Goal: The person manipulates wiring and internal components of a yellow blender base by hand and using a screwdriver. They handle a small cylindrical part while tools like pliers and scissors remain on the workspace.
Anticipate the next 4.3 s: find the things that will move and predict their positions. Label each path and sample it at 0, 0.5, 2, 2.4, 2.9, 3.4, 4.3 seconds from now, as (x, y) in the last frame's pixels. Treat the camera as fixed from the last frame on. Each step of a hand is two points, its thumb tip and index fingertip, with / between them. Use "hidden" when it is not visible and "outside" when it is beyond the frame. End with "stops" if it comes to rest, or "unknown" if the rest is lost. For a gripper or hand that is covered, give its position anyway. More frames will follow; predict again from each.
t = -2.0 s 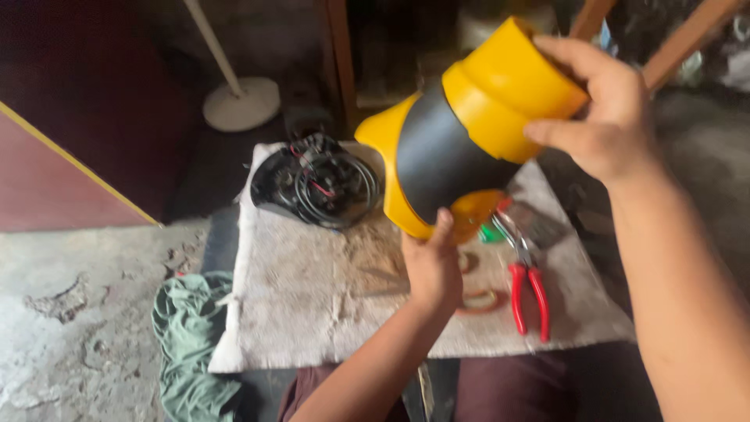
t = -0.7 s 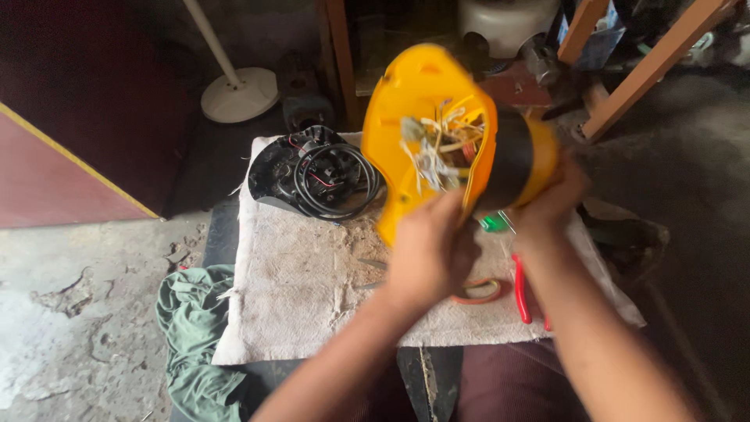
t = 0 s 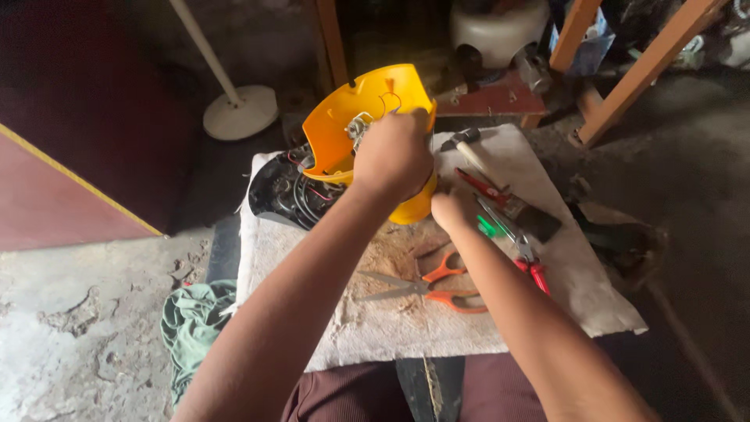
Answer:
yellow blender base: (375, 143) (393, 149) (423, 200) (423, 214) (434, 220) (441, 234) (450, 225)
small cylindrical wired part: (357, 125) hidden (438, 161) (436, 168) (428, 175) (434, 246) hidden
left hand: (418, 150)/(421, 139) (422, 130)/(425, 107) (374, 186)/(370, 144) (380, 181)/(380, 166) (380, 187)/(376, 175) (385, 188)/(387, 183) (394, 175)/(395, 175)
right hand: (441, 191)/(443, 187) (398, 235)/(405, 237) (472, 163)/(479, 159) (468, 176)/(474, 169) (430, 172)/(427, 177) (452, 273)/(457, 261) (444, 177)/(448, 180)

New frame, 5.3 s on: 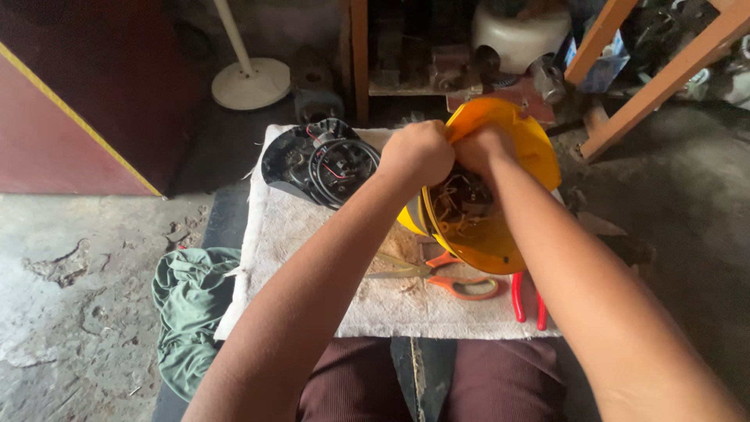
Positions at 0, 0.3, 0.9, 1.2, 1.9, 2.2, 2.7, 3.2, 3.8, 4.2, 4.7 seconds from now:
yellow blender base: (478, 190) (480, 186) (479, 183) (480, 179) (479, 177) (479, 177) (479, 179) (480, 178) (483, 176) (482, 171) (475, 174)
left hand: (441, 145)/(442, 141) (440, 144)/(443, 138) (441, 140)/(446, 136) (444, 142)/(447, 136) (431, 140)/(436, 136) (435, 140)/(440, 137) (439, 138)/(444, 134) (437, 139)/(445, 133) (443, 133)/(443, 128) (436, 131)/(438, 126) (434, 135)/(436, 131)
right hand: (448, 144)/(453, 137) (448, 144)/(453, 138) (445, 145)/(450, 137) (445, 145)/(449, 136) (443, 145)/(449, 133) (444, 145)/(450, 132) (448, 147)/(453, 133) (444, 144)/(447, 132) (452, 151)/(450, 147) (451, 145)/(450, 147) (486, 131)/(479, 121)

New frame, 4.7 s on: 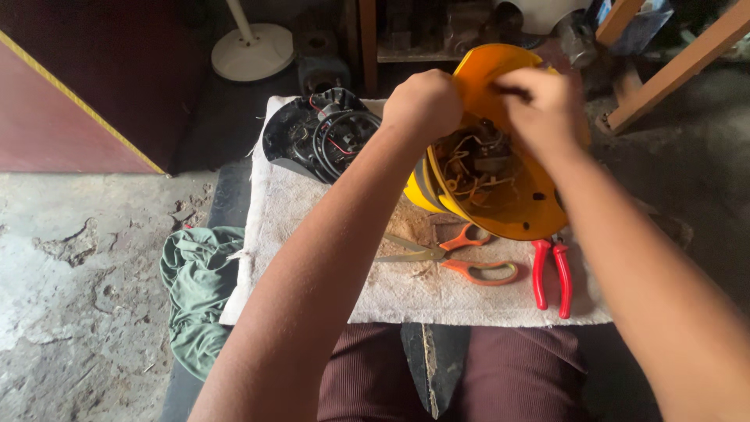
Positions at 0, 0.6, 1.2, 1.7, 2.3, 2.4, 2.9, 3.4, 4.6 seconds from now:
yellow blender base: (492, 150) (487, 143) (464, 136) (462, 132) (472, 154) (479, 161) (487, 167) (490, 166) (456, 151)
green-handled screwdriver: hidden hidden (560, 43) (439, 84) (462, 103) (463, 129) (465, 155) (459, 156) (414, 103)
left hand: (448, 105)/(450, 100) (424, 115)/(432, 106) (422, 130)/(419, 135) (435, 166)/(407, 163) (401, 104)/(403, 82) (412, 101)/(408, 70) (421, 106)/(420, 75) (420, 106)/(420, 78) (396, 90)/(388, 73)
right hand: (507, 100)/(499, 89) (510, 176)/(514, 161) (599, 20)/outside (438, 71)/(433, 34) (474, 100)/(471, 71) (464, 132)/(463, 98) (458, 171)/(461, 138) (451, 173)/(454, 140) (403, 99)/(401, 60)

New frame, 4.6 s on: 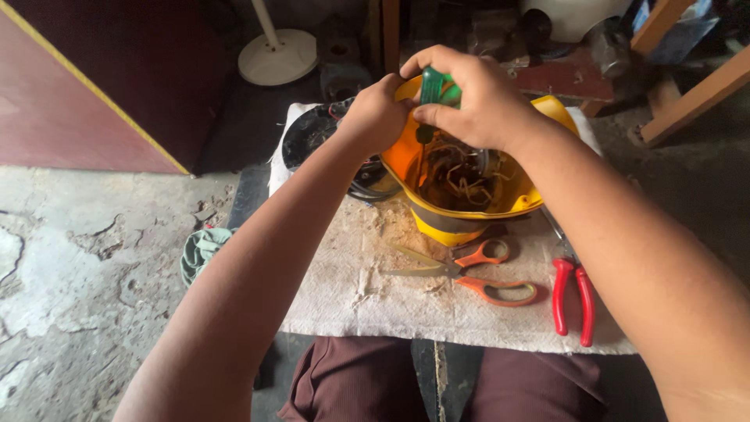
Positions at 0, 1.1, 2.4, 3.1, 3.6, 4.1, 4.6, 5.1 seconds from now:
green-handled screwdriver: (427, 121) (427, 119) (420, 127) (424, 130) (426, 128) (416, 131) (430, 128) (419, 135)
left hand: (410, 104)/(403, 87) (410, 118)/(418, 85) (415, 114)/(416, 86) (418, 117)/(417, 86) (394, 101)/(406, 87) (389, 107)/(402, 94) (383, 103)/(404, 87) (383, 108)/(399, 92)
right hand: (415, 117)/(414, 77) (422, 114)/(416, 75) (407, 114)/(408, 81) (413, 124)/(420, 97) (411, 115)/(409, 94) (401, 122)/(404, 104) (422, 116)/(427, 85) (412, 123)/(405, 90)

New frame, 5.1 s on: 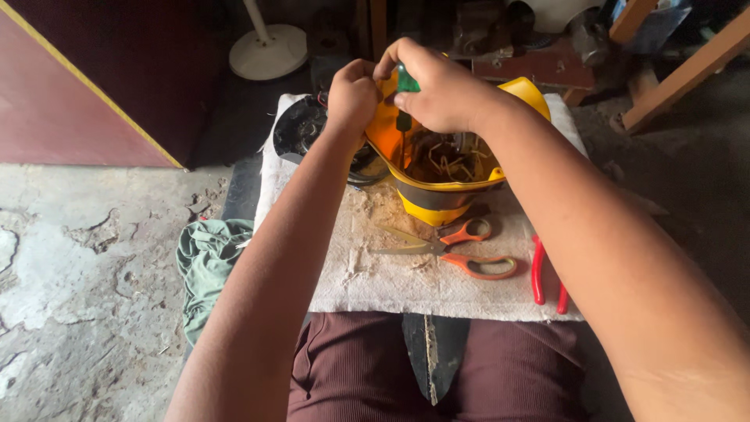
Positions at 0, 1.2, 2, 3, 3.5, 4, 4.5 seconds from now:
left hand: (372, 91)/(387, 75) (372, 84)/(390, 71) (379, 88)/(382, 57) (382, 87)/(389, 71) stops
right hand: (398, 101)/(391, 70) (386, 104)/(393, 67) (400, 79)/(394, 67) (406, 110)/(387, 88) (391, 114)/(427, 87) (402, 103)/(403, 80) (379, 103)/(406, 64)

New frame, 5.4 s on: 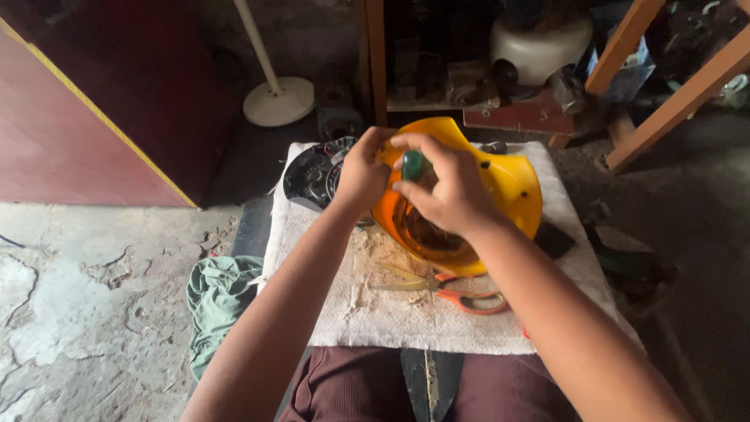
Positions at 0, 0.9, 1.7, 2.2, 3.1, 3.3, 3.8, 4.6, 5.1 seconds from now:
yellow blender base: (455, 199) (473, 210) (484, 214) (474, 208) (479, 208) stops
green-handled screwdriver: (411, 173) (461, 152) (449, 221) (492, 143) (441, 187) (442, 189) (454, 198) (430, 174) (428, 170)
left hand: (382, 170)/(396, 137) (402, 169)/(418, 129) (421, 160)/(430, 136) (415, 149)/(424, 134) (413, 140)/(421, 133) (414, 139)/(422, 132) (417, 139)/(426, 130) (418, 136)/(428, 128) (421, 144)/(424, 119)
right hand: (393, 184)/(395, 147) (431, 158)/(434, 143) (442, 241)/(448, 230) (480, 114)/(479, 133) (401, 196)/(429, 186) (399, 201)/(428, 191) (409, 211)/(435, 199) (404, 190)/(423, 148) (418, 173)/(421, 147)

